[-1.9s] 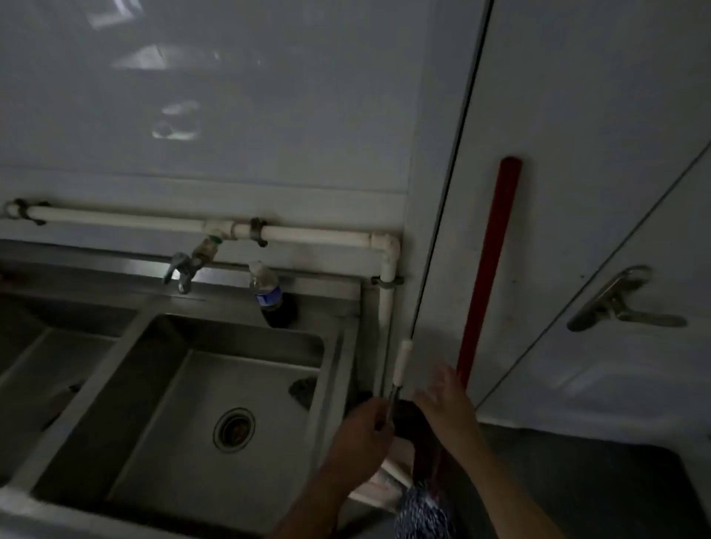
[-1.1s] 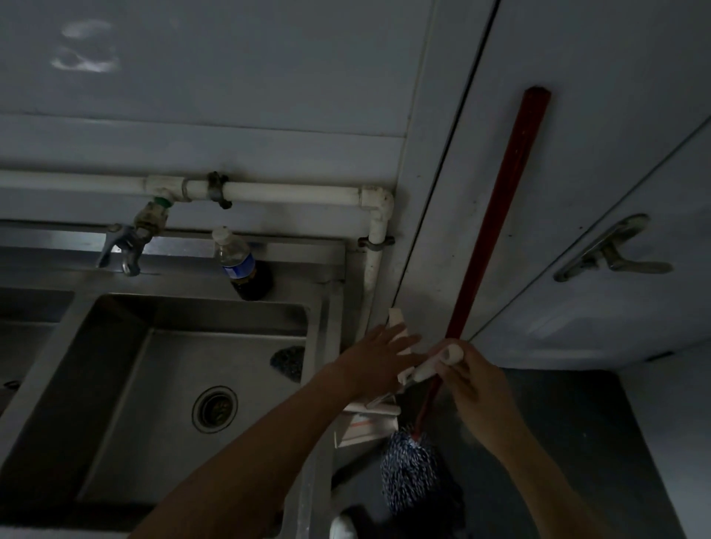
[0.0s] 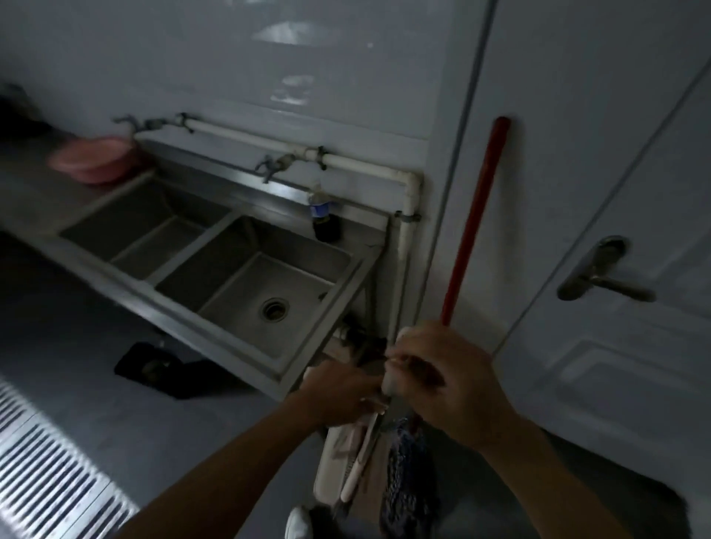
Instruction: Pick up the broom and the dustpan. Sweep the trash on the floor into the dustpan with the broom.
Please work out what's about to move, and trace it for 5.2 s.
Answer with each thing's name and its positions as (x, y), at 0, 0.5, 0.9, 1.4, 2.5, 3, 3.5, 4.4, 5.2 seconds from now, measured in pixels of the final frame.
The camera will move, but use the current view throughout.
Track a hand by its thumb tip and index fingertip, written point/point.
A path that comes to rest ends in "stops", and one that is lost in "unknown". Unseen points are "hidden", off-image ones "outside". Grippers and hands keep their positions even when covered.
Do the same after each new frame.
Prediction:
broom with metal handle: (367, 445) outside outside outside outside outside outside outside outside
beige long-handled dustpan: (342, 458) outside outside outside outside outside outside outside outside
left hand: (380, 403)/(381, 386) (177, 520)/(175, 496) outside outside outside outside outside outside outside
right hand: (388, 361)/(389, 348) (188, 472)/(192, 464) (72, 531)/(93, 495) outside/(54, 524) outside outside outside outside outside

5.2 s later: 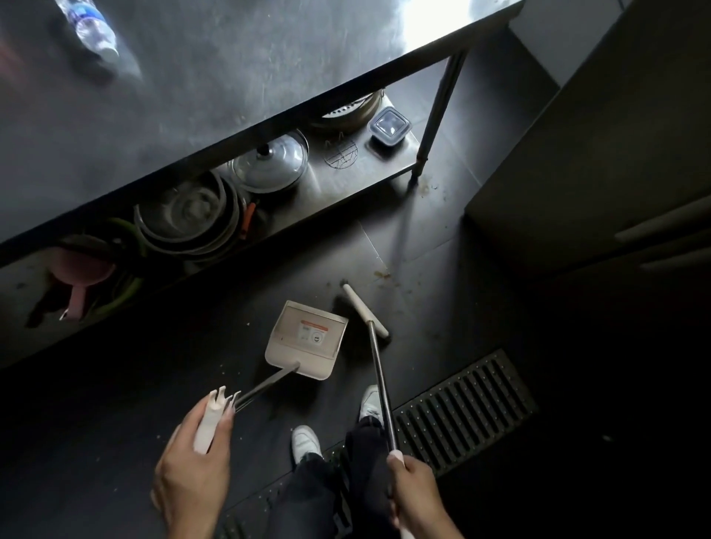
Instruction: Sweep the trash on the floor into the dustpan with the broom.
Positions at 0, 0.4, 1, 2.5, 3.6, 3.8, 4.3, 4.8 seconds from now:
broom with metal handle: (379, 372) (366, 352) (403, 289) (291, 341) (213, 413) (204, 448) outside outside
beige long-handled dustpan: (303, 347) (279, 363) (263, 361) (211, 390) (67, 497) (62, 513) outside outside
left hand: (230, 409)/(215, 396) (191, 443)/(179, 427) (198, 439)/(183, 422) (161, 479)/(147, 465) outside outside outside outside
right hand: (389, 456)/(386, 484) (375, 413)/(370, 431) (410, 333)/(404, 346) (317, 389)/(320, 408) (224, 460)/(220, 480) (217, 498)/(221, 518) outside outside

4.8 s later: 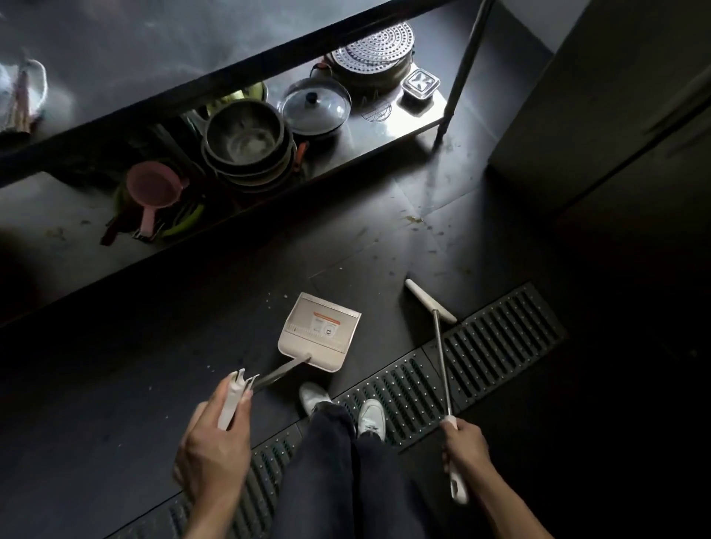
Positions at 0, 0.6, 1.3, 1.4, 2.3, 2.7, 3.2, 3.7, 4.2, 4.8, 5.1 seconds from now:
broom with metal handle: (442, 365) (444, 375) (367, 397) (346, 395) (209, 397) (285, 369) (186, 364) (224, 348) (82, 415) (182, 478) (145, 516)
beige long-handled dustpan: (317, 338) (333, 359) (289, 376) (273, 381) (99, 421) (102, 392) (98, 373) (70, 362) outside outside outside
left hand: (247, 391)/(231, 372) (267, 412)/(250, 394) (217, 440)/(202, 421) (202, 445)/(188, 427) (30, 511)/(25, 494) (24, 477)/(19, 461) (17, 452)/(13, 439) outside outside outside outside
right hand: (443, 424)/(439, 439) (452, 443)/(447, 453) (363, 462)/(359, 478) (346, 464)/(343, 479) (213, 453)/(204, 473) (281, 423)/(270, 433) (185, 417)/(183, 434) (218, 403)/(215, 423) (75, 472)/(65, 494) outside outside

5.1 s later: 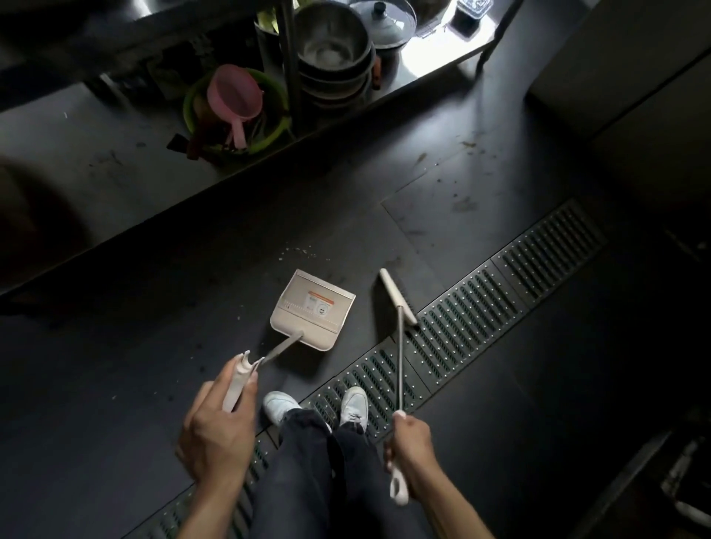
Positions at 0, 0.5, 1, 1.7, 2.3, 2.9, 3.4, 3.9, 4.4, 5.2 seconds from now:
broom with metal handle: (400, 358) (412, 316) (337, 325) (255, 308) (165, 390) (194, 398) (157, 389) (47, 476) outside outside
beige long-handled dustpan: (309, 316) (307, 334) (263, 357) (137, 383) (47, 408) (41, 433) (30, 452) outside outside outside
left hand: (254, 375)/(236, 356) (249, 409)/(228, 392) (206, 442)/(187, 426) (78, 481)/(60, 466) outside outside outside outside outside outside
right hand: (395, 419)/(387, 435) (415, 377)/(410, 391) (338, 382)/(332, 397) (267, 354)/(258, 367) (175, 454)/(176, 478) (199, 461)/(199, 486) (176, 445)/(169, 470) (65, 536)/outside outside outside

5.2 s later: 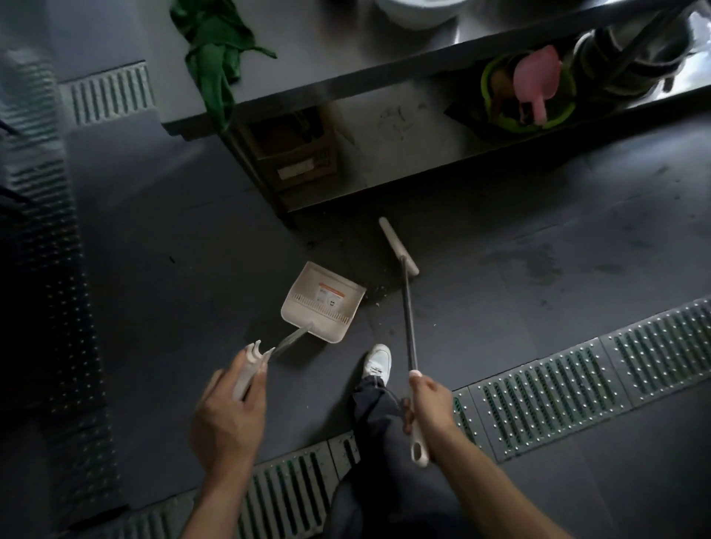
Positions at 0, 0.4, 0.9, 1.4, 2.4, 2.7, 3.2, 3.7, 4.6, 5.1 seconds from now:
broom with metal handle: (409, 320) (480, 330) (315, 315) (348, 256) (360, 313) (320, 332) (285, 362) (215, 355) (223, 321) (258, 343)
beige long-handled dustpan: (320, 308) (327, 268) (259, 268) (218, 256) (222, 315) (206, 322) (144, 321) (83, 317) (136, 271) (164, 239)
left hand: (264, 363)/(248, 347) (264, 311)/(256, 290) (188, 275)/(189, 260) (154, 290)/(152, 272) (128, 360)/(123, 341) (114, 366)/(113, 350) (61, 358)/(65, 340) outside/(9, 341) (50, 287)/(57, 264) (79, 239)/(93, 220)
right hand: (414, 377)/(406, 390) (465, 382)/(455, 385) (294, 365)/(282, 372) (337, 292)/(324, 302) (357, 365)/(347, 382) (318, 380)/(305, 398) (267, 417)/(251, 431) (190, 405)/(175, 410) (185, 365)/(167, 368) (211, 376)/(195, 373)

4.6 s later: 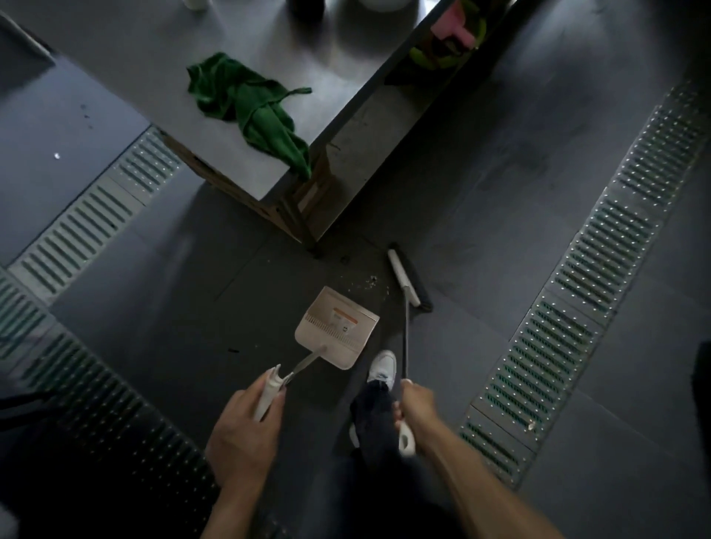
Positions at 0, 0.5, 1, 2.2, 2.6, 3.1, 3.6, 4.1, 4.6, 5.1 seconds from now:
broom with metal handle: (405, 333) (448, 330) (330, 353) (369, 386) (339, 360) (381, 298) (328, 337) (250, 371) (313, 366) (270, 378)
beige long-handled dustpan: (333, 332) (337, 291) (270, 312) (267, 323) (269, 290) (253, 288) (214, 309) (190, 310) (176, 311) (170, 311)
left hand: (282, 390)/(269, 370) (275, 335)/(270, 314) (197, 334)/(203, 309) (183, 333)/(191, 312) (186, 322)/(189, 300) (184, 333)/(181, 309) (158, 331)/(160, 308) (161, 310)/(162, 292) (129, 327)/(132, 305) (128, 318)/(132, 298)
right hand: (403, 389)/(397, 399) (433, 382)/(421, 387) (304, 405)/(291, 411) (322, 452)/(326, 450) (305, 430)/(304, 432) (372, 347)/(372, 356) (314, 394)/(313, 403) (252, 447)/(246, 459) (306, 445)/(300, 456) (263, 446)/(253, 457)

